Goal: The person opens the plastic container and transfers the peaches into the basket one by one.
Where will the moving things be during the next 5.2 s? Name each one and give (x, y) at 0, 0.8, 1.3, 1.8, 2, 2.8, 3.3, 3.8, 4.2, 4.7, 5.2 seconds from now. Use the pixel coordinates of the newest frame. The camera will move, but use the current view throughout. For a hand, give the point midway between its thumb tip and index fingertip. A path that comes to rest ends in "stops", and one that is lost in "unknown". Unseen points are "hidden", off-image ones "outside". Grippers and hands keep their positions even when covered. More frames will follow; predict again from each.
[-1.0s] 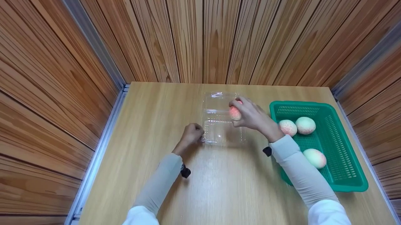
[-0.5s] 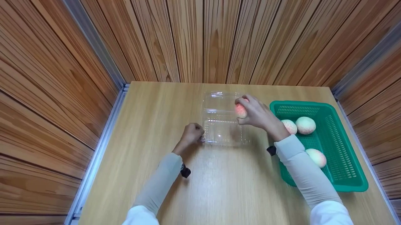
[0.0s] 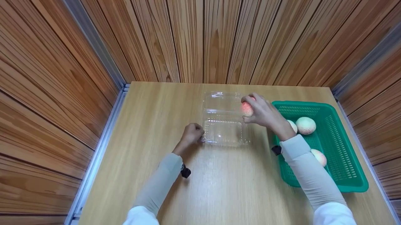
pink and cream peach: (248, 109) (260, 106) (267, 106) (274, 106) (278, 105) (286, 106) (291, 108) (295, 109) (301, 111) (306, 114) (307, 117)
right hand: (244, 112) (258, 108) (265, 107) (272, 107) (275, 106) (284, 107) (289, 108) (292, 108) (299, 110) (303, 113) (305, 117)

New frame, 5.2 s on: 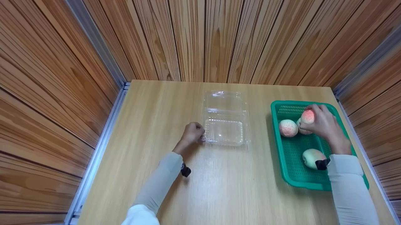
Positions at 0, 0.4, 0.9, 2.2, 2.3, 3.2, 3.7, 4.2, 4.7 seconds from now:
pink and cream peach: (308, 117) (309, 122) (308, 126) (307, 131) (307, 132) (306, 135) (304, 137) stops
right hand: (306, 117) (305, 121) (306, 125) (304, 131) (304, 131) (304, 135) (301, 137) stops

